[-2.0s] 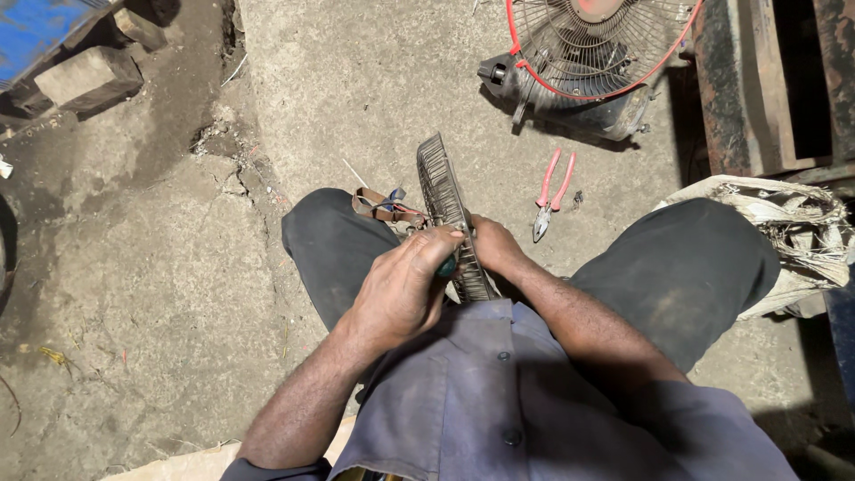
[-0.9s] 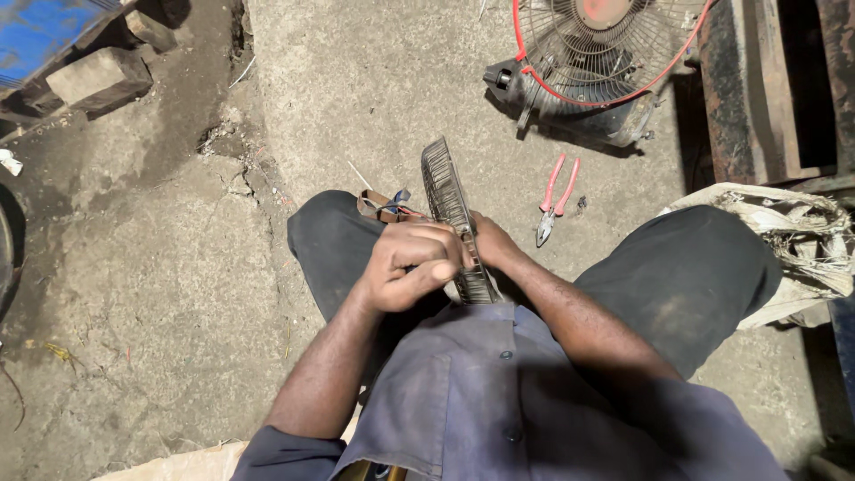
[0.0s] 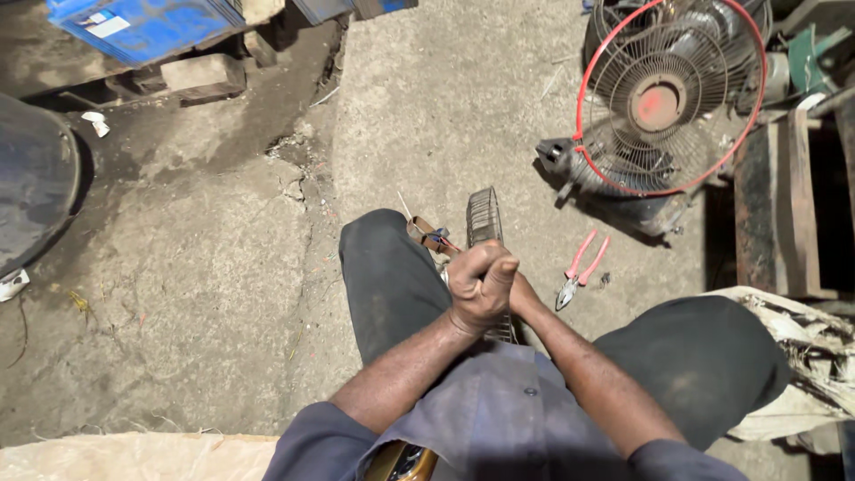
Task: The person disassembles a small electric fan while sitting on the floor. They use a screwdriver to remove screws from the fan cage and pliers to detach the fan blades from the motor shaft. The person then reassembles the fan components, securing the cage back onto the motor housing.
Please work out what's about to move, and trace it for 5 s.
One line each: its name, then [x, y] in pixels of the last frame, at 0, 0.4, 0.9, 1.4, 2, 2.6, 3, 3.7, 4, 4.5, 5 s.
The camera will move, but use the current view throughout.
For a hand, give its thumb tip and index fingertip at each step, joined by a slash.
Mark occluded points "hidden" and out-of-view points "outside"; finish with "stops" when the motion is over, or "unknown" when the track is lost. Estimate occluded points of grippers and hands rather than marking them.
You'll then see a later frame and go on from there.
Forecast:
wire fan cage with motor: [486, 247] [492, 243] [480, 254] [483, 255] [495, 311] [489, 269] [483, 247] [484, 245] [484, 252] [501, 257] [501, 257]
green-handled screwdriver: hidden hidden hidden hidden hidden hidden hidden hidden hidden [413, 236] [656, 173]
left hand: [519, 258]/[511, 268] [527, 273]/[511, 289] [487, 248]/[486, 261] [482, 284]/[491, 261] [545, 260]/[532, 235] [495, 278]/[517, 236] [504, 277]/[519, 227] [514, 276]/[519, 225] [507, 269]/[510, 220] [427, 233]/[371, 184] [526, 213]/[483, 163]
right hand: [480, 277]/[482, 262] [485, 275]/[486, 264] [474, 273]/[474, 260] [479, 275]/[478, 262] [482, 276]/[478, 268] [487, 279]/[494, 267] [494, 272]/[501, 271] [497, 271]/[501, 273] [495, 271]/[504, 268] [551, 248]/[550, 212] [644, 214]/[648, 218]

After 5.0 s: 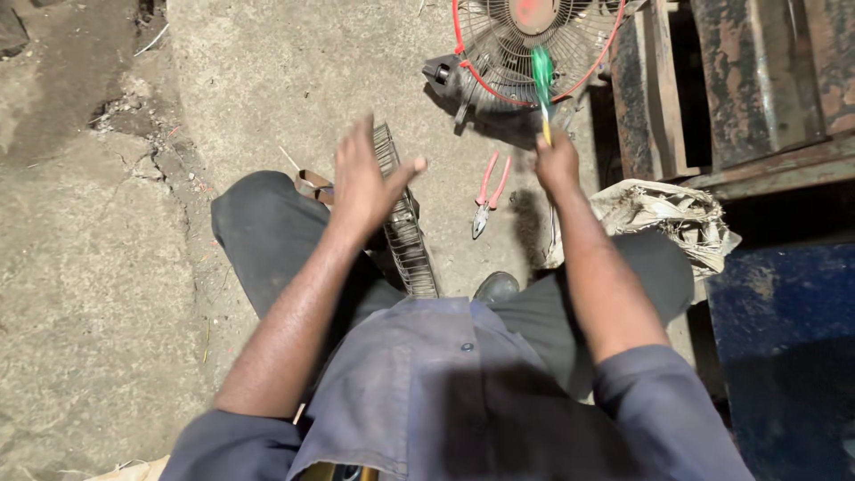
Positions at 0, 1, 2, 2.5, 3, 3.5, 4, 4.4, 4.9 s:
wire fan cage with motor: [401, 218] [400, 215] [411, 206] [404, 203] [370, 210] [341, 222] [338, 224] [343, 216] [364, 205]
green-handled screwdriver: [544, 96] [562, 195] stops
four-bladed fan propeller: hidden hidden [439, 210] [438, 200] [434, 184] [423, 189] [430, 191] [434, 181] [449, 177]
left hand: [422, 158]/[363, 106] [407, 180]/[368, 145] [393, 190]/[370, 180] [409, 169]/[376, 166] [378, 163]/[368, 157] [362, 156]/[358, 152] [372, 156]/[365, 153] [375, 154]/[374, 152] [389, 153]/[389, 151]
right hand: [537, 140]/[541, 143] [415, 227]/[415, 185] [422, 197]/[416, 201] [424, 199]/[420, 194] [417, 196]/[424, 163] [414, 201]/[424, 153] [423, 207]/[431, 161] [494, 157]/[494, 134] [456, 168]/[455, 147]

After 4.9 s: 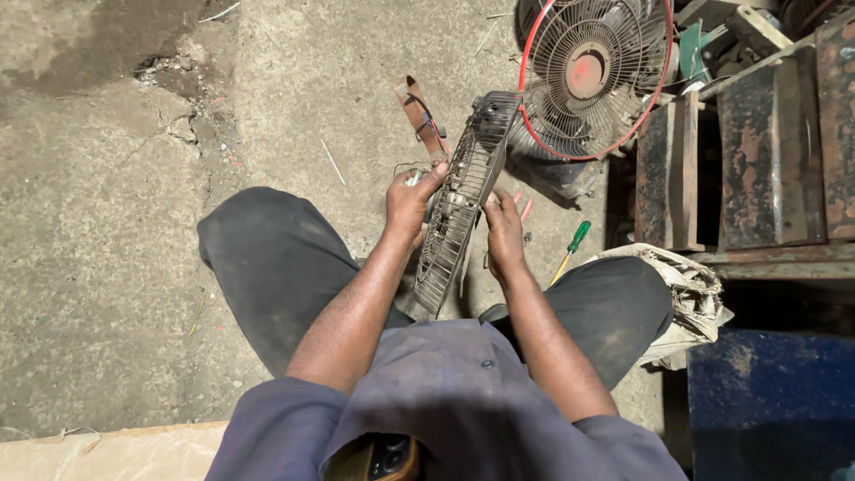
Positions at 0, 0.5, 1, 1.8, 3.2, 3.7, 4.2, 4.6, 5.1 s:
wire fan cage with motor: [457, 200] [467, 202] [467, 201] [361, 141] [394, 182] [388, 177] [391, 195] [394, 206] [386, 210]
four-bladed fan propeller: [480, 206] [489, 213] [492, 212] [657, 235] [481, 244] [457, 243] [477, 243] stops
left hand: [441, 169]/[435, 168] [446, 171]/[426, 168] [446, 170]/[433, 172] [367, 135]/[351, 144] [378, 148]/[385, 154] [361, 155]/[374, 159] [364, 170]/[385, 171] [367, 184]/[386, 180] [365, 183]/[390, 182]
right hand: [490, 200]/[490, 181] [492, 216]/[498, 214] [475, 210]/[484, 183] [644, 220]/[625, 215] [456, 242]/[494, 213] [455, 240]/[472, 225] [435, 189]/[435, 200] [423, 211]/[429, 200] [415, 214]/[422, 195]

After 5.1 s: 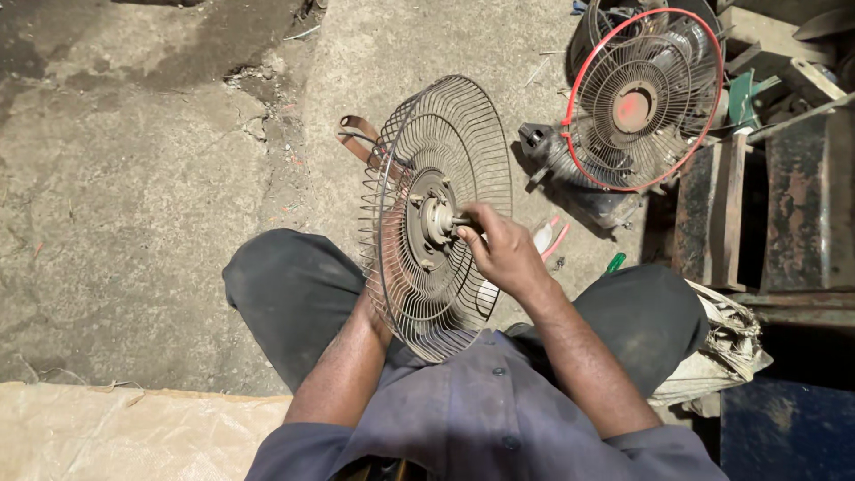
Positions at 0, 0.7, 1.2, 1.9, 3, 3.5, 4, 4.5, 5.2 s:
wire fan cage with motor: [436, 219] [461, 219] [475, 230] [462, 233] [467, 205] [473, 203] [432, 195] [436, 195] [413, 201]
left hand: [421, 194]/[442, 195] [447, 211]/[417, 193] [485, 236]/[422, 186] [470, 232]/[410, 192] [452, 222]/[448, 209] [468, 224]/[437, 178] [409, 176]/[415, 173] [412, 170]/[441, 169] [412, 165]/[432, 165]
right hand: [463, 225]/[470, 211] [479, 231]/[479, 219] [486, 224]/[475, 222] [480, 231]/[469, 221] [542, 261]/[543, 230] [534, 247]/[541, 232] [638, 193]/[630, 181] [518, 285]/[524, 282] [490, 292]/[491, 290]

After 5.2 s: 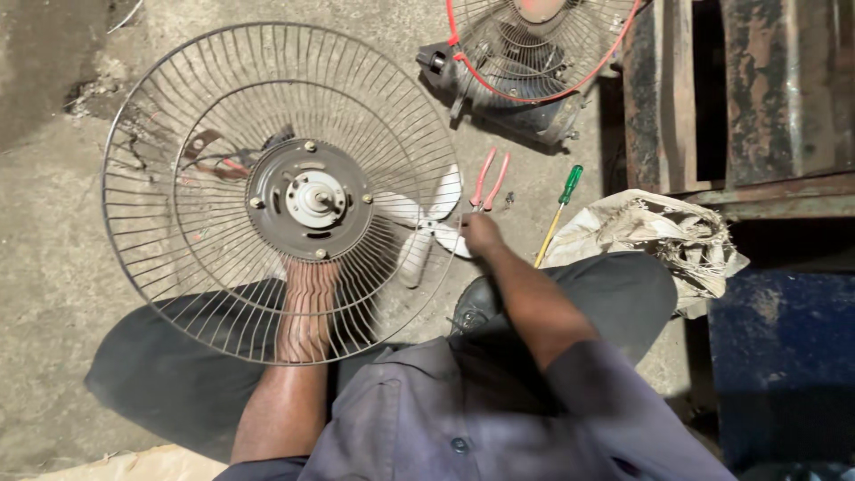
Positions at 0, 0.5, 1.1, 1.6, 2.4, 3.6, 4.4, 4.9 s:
wire fan cage with motor: [310, 199] [315, 201] [310, 203] [322, 196] [306, 211] [340, 198] [349, 178] [340, 183]
pink-handled pliers: [486, 191] [484, 173] [476, 163] [450, 388] [442, 394] [362, 370] [375, 379] [384, 370]
left hand: [286, 157]/[315, 144] [283, 175]/[311, 160] [282, 183]/[307, 162] [261, 197]/[286, 171] [231, 202]/[269, 180] [274, 153]/[277, 150] [286, 142]/[286, 138] [272, 146]/[274, 145]
right hand: [462, 232]/[463, 229] [471, 212]/[464, 205] [492, 150]/[489, 129] [477, 303]/[467, 279] [528, 335]/[491, 283] [493, 294]/[462, 267] [508, 289]/[483, 260] [508, 284]/[475, 243]

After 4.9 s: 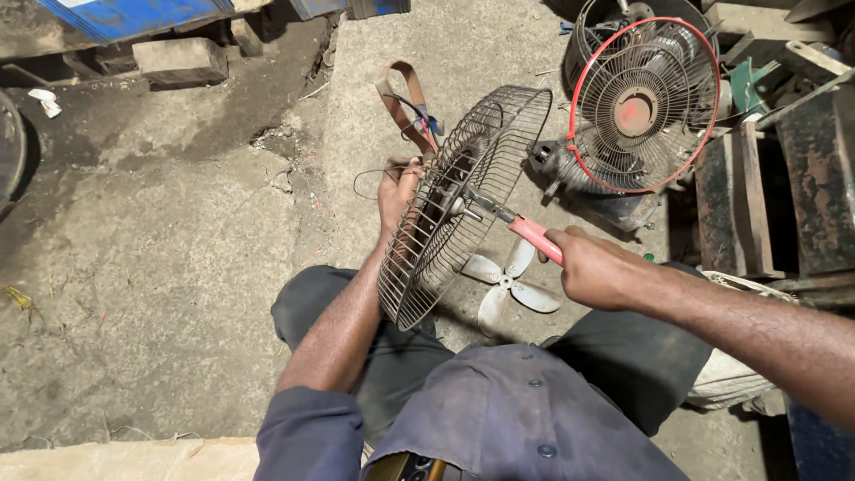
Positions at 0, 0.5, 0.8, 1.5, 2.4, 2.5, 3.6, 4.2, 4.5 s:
pink-handled pliers: [520, 226] [515, 218] [516, 220] [511, 263] [515, 277] [515, 276] [512, 256] [511, 267] [508, 268]
left hand: [414, 165]/[414, 165] [410, 166]/[411, 162] [424, 170]/[438, 169] [425, 168]/[437, 169] [431, 167]/[441, 169] [434, 168]/[443, 169] [418, 166]/[425, 171] [419, 163]/[430, 163] [417, 162]/[430, 163]
right hand: [575, 269]/[550, 242] [567, 258]/[522, 215] [576, 270]/[558, 245] [561, 324]/[522, 306] [565, 339]/[521, 299] [564, 338]/[522, 301] [559, 291]/[552, 260] [562, 326]/[523, 315] [563, 327]/[523, 314]

